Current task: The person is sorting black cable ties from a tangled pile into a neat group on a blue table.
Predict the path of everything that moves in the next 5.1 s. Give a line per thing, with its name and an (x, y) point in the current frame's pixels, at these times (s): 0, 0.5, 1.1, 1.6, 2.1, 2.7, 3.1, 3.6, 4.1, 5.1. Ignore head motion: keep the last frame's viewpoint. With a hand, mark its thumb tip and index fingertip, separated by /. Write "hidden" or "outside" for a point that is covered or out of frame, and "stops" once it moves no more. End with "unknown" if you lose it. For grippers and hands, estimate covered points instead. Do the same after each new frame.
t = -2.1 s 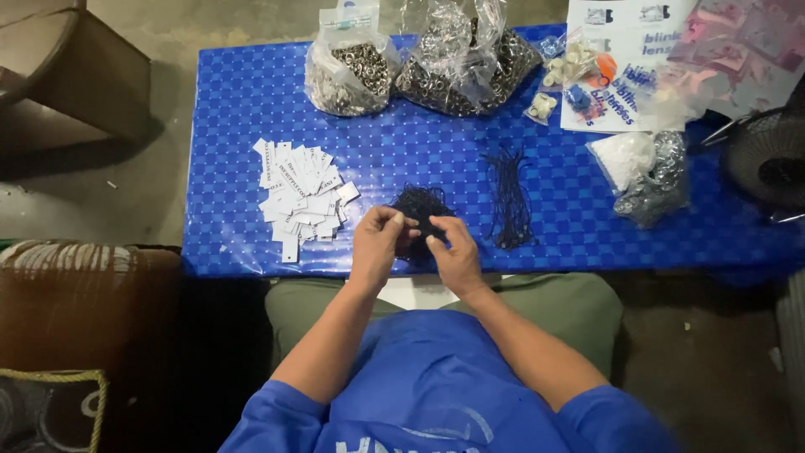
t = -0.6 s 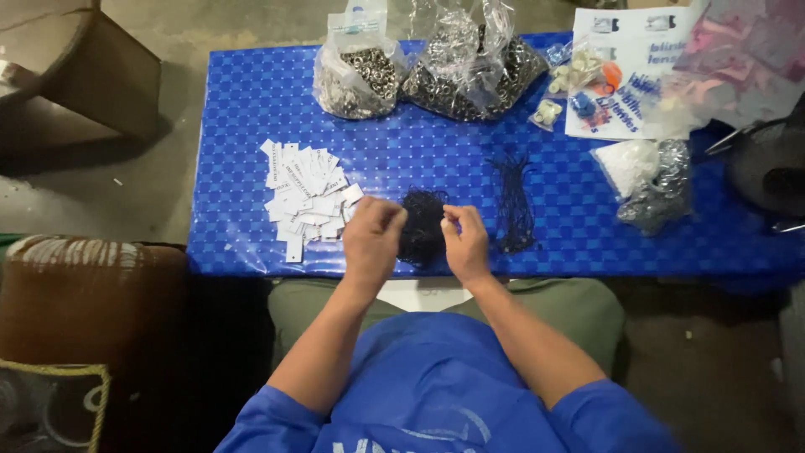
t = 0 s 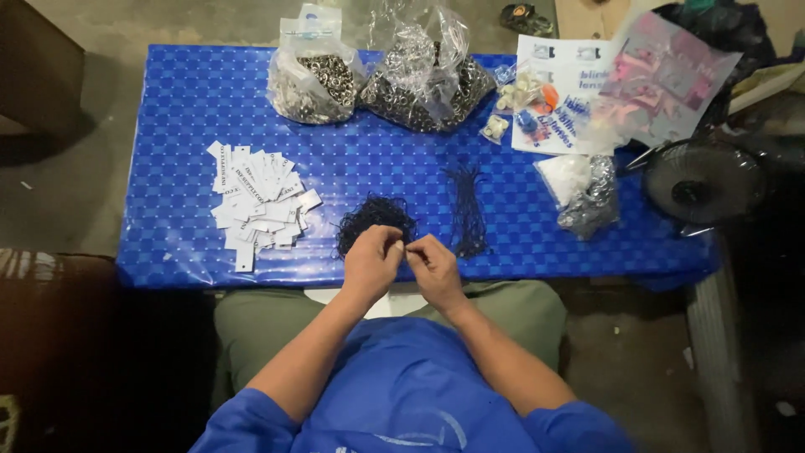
thin black tie: (404, 248) (471, 219) (479, 210) (473, 220) hidden hidden hidden hidden hidden hidden
thin black tie: hidden hidden hidden hidden hidden (393, 248) (403, 248) (409, 245) stops
left hand: (401, 246)/(401, 234) (420, 274)/(423, 274) (407, 269)/(409, 261) (377, 250)/(373, 240) (373, 251)/(368, 239) (384, 264)/(377, 244) (376, 255)/(378, 244) (375, 217)/(381, 213) (367, 221)/(364, 215) (374, 233)/(375, 233)
right hand: (409, 252)/(406, 249) (478, 208)/(479, 207) (489, 204)/(489, 199) (481, 247)/(479, 243) (443, 251)/(441, 246) (396, 250)/(397, 247) (409, 245)/(411, 242) (413, 248)/(415, 241) stops

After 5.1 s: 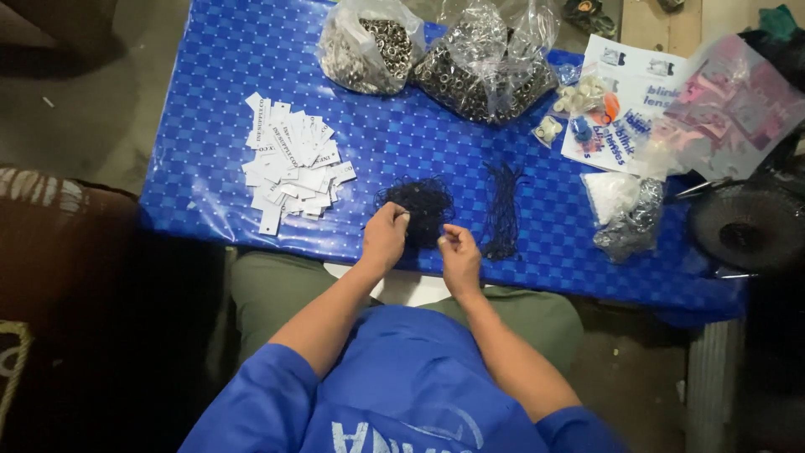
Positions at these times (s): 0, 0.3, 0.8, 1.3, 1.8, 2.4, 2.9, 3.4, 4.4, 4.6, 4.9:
thin black tie: (438, 233) (432, 231) (424, 238) (419, 241) (433, 241) (501, 210) (534, 197) (565, 142) (497, 222) hidden hidden
left hand: (404, 216)/(405, 216) (422, 206)/(417, 206) (409, 217)/(405, 219) (415, 241)/(421, 234) (433, 243)/(435, 245) (421, 243)/(421, 241) (428, 236)/(431, 228) (409, 233)/(409, 222) (397, 230)/(391, 210) (399, 235)/(391, 212) (404, 248)/(407, 212)
right hand: (443, 240)/(445, 228) (437, 238)/(439, 227) (430, 244)/(429, 235) (421, 253)/(421, 244) (437, 244)/(434, 246) (510, 206)/(508, 206) (544, 188)/(543, 188) (571, 139)/(570, 132) (485, 252)/(489, 246) (443, 251)/(447, 240) (437, 253)/(444, 252)

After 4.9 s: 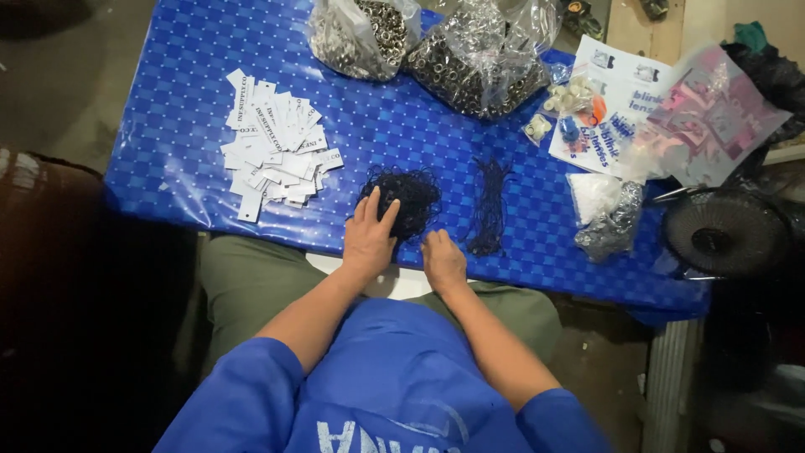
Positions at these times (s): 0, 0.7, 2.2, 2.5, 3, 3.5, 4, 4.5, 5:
thin black tie: (425, 235) (432, 207) (491, 216) (489, 218) hidden hidden hidden hidden hidden
thin black tie: hidden hidden hidden hidden hidden (423, 238) (439, 211) (476, 183) (490, 184)
left hand: (391, 240)/(395, 204) (423, 223)/(414, 186) (391, 237)/(389, 202) (392, 233)/(388, 205) (387, 238)/(388, 210) (388, 248)/(391, 215) (432, 221)/(435, 214) (408, 215)/(409, 216) (409, 228)/(405, 216)
right hand: (422, 247)/(430, 246) (439, 211)/(434, 205) (494, 235)/(493, 231) (488, 244)/(487, 241) (436, 245)/(437, 238) (425, 246)/(430, 247) (447, 203)/(443, 205) (486, 180)/(482, 173) (499, 186)/(495, 177)

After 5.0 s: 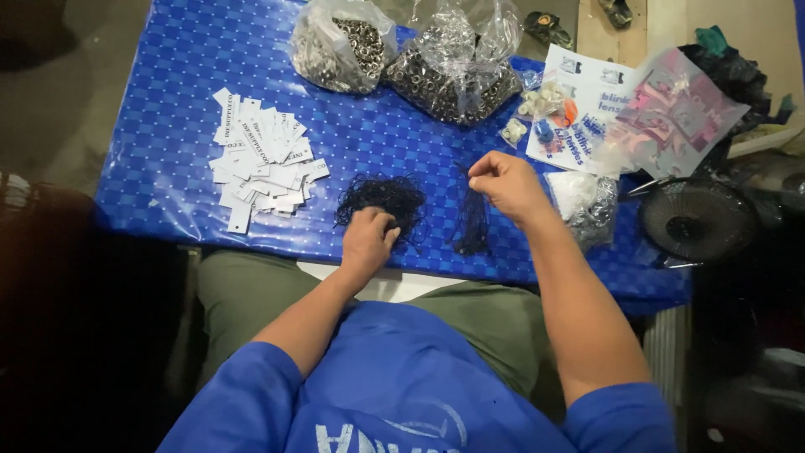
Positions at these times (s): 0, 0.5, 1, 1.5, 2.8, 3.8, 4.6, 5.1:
thin black tie: (468, 182) (503, 183) (480, 231) hidden hidden hidden hidden hidden
thin black tie: hidden hidden hidden hidden (476, 188) (477, 221) hidden hidden
left hand: (395, 231)/(391, 220) (382, 257)/(383, 228) (381, 256)/(382, 228) (381, 257)/(382, 229) (402, 232)/(399, 229) (372, 242)/(374, 231) (399, 212)/(398, 206) (398, 207)/(402, 212)
right hand: (476, 184)/(472, 176) (511, 178)/(514, 172) (488, 253)/(492, 247) (438, 252)/(440, 247) (490, 192)/(480, 186) (487, 240)/(488, 237) (408, 220)/(406, 207) (402, 220)/(407, 209)

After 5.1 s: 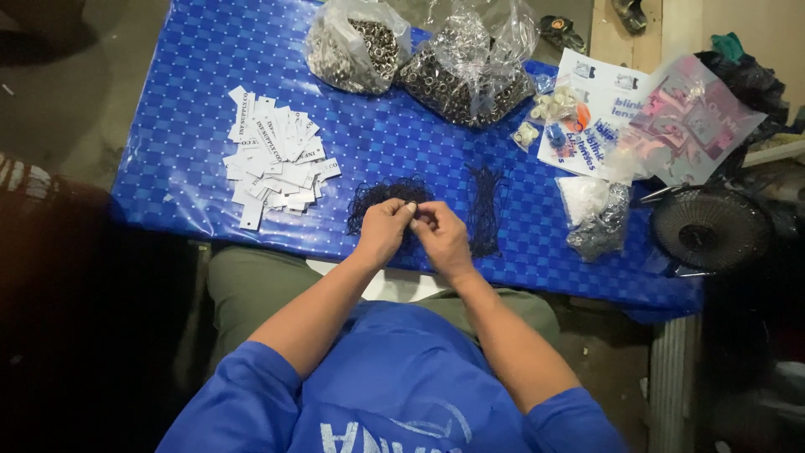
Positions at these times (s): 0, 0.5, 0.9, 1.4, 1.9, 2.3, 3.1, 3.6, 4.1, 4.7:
thin black tie: (414, 211) (431, 207) (491, 189) (515, 186) (471, 200) (445, 198) (444, 229) (438, 227) (434, 234) (424, 247)
left hand: (411, 208)/(414, 213) (412, 230)/(407, 199) (386, 229)/(385, 226) (392, 236)/(385, 230) (456, 227)/(447, 184) (410, 220)/(414, 219) (402, 210)/(407, 207) (427, 234)/(423, 196) (433, 241)/(435, 238) (424, 240)/(428, 233)
right hand: (415, 222)/(420, 211) (438, 207)/(436, 203) (503, 191)/(498, 187) (526, 192)/(523, 191) (483, 197)/(476, 192) (455, 197)/(451, 194) (453, 230)/(448, 229) (447, 229)/(441, 227) (443, 231)/(437, 230) (418, 252)/(424, 249)

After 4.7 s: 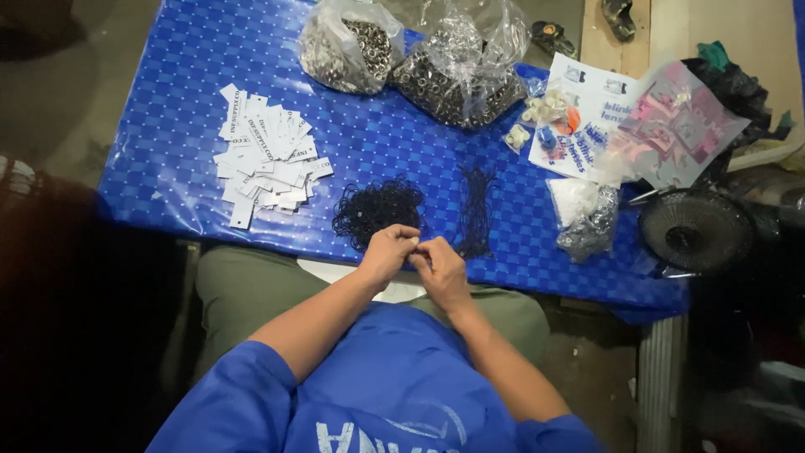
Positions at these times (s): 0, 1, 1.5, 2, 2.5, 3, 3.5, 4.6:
tangled pile of black ties: (377, 214) (392, 212) stops
thin black tie: (415, 247) (479, 215) hidden hidden hidden hidden hidden hidden
thin black tie: hidden hidden (416, 220) (400, 217) (423, 216) (436, 196) (464, 187) (502, 204)
left hand: (415, 240)/(419, 233) (384, 222)/(382, 213) (390, 223)/(393, 209) (390, 223)/(398, 211) (391, 226)/(397, 214) (396, 229)/(396, 216) (394, 234)/(394, 221) (380, 228)/(381, 216)
right hand: (408, 252)/(415, 249) (485, 231)/(491, 227) (422, 222)/(421, 219) (403, 220)/(405, 215) (433, 213)/(433, 211) (449, 190)/(441, 190) (475, 175)/(473, 170) (513, 199)/(511, 199)

